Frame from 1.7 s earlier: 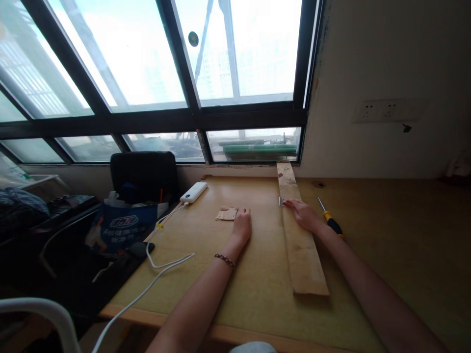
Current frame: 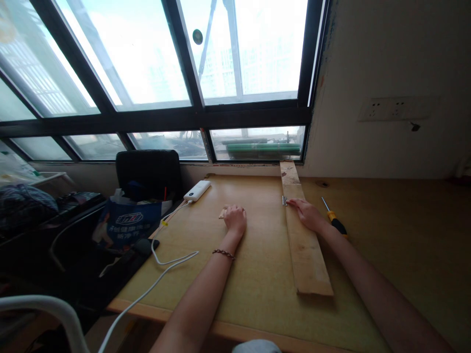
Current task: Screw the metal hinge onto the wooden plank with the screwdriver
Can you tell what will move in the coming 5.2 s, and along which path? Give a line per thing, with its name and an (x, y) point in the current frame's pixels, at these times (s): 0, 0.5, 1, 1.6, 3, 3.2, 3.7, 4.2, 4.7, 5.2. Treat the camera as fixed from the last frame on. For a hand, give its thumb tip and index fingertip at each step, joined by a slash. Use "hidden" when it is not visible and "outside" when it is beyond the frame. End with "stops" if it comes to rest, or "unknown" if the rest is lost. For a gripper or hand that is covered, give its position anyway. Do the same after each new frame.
left hand: (244, 211)/(242, 212) (244, 211)/(242, 212) (243, 211)/(242, 212) (243, 210)/(242, 212) (261, 219)/(260, 218) (247, 217)/(241, 211) (250, 215)/(249, 213) (249, 213)/(248, 214) (243, 213)/(240, 208) (258, 214)/(259, 208)

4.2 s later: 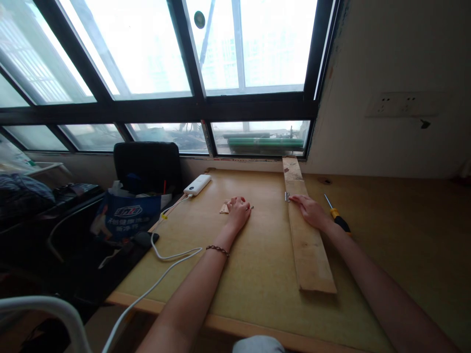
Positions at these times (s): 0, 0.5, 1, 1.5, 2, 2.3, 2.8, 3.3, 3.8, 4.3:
small metal hinge: (287, 197) (287, 197) (287, 196) (287, 196) (285, 196) (279, 195) (255, 197) (228, 203) (236, 208) (233, 208)
yellow and black screwdriver: (336, 214) (336, 214) (336, 214) (336, 214) (336, 214) (336, 214) (338, 215) (336, 218) (337, 220) (342, 222)
left hand: (250, 208)/(250, 209) (245, 208)/(241, 203) (260, 210)/(261, 203) (282, 204)/(282, 199) (284, 207)/(284, 197) (280, 204)/(279, 198) (258, 203)/(255, 199) (231, 207)/(230, 203) (235, 210)/(234, 208) (234, 208)/(233, 209)
right hand: (300, 205)/(290, 198) (300, 204)/(290, 198) (301, 205)/(291, 198) (302, 205)/(291, 197) (302, 205)/(290, 197) (313, 211)/(300, 197) (340, 224)/(333, 212) (333, 226)/(325, 215) (334, 226)/(326, 216) (320, 223)/(317, 217)

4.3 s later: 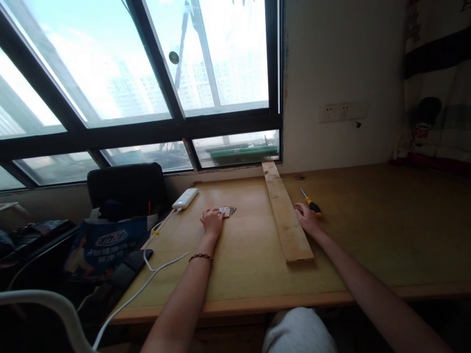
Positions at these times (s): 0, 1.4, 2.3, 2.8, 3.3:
long wooden plank: (284, 211) (211, 215) (189, 217) (190, 216) (187, 220)
left hand: (223, 213)/(223, 213) (201, 217)/(202, 221) unknown
right hand: (296, 210)/(293, 206) (218, 224)/(220, 220) (185, 237)/(191, 228) (188, 239)/(196, 226) (279, 210)/(275, 203)

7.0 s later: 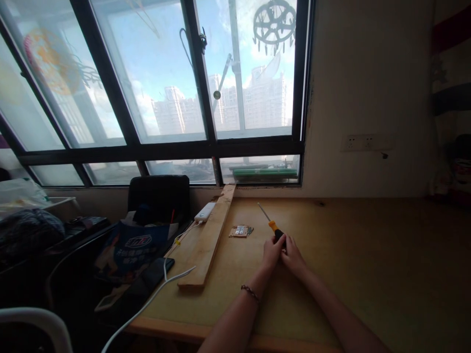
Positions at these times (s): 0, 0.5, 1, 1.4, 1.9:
yellow and black screwdriver: (274, 227) (261, 228) stops
left hand: (284, 236)/(285, 240) (266, 234)/(259, 238) (262, 237)/(254, 238) (261, 236)/(252, 232) (262, 239)/(256, 232)

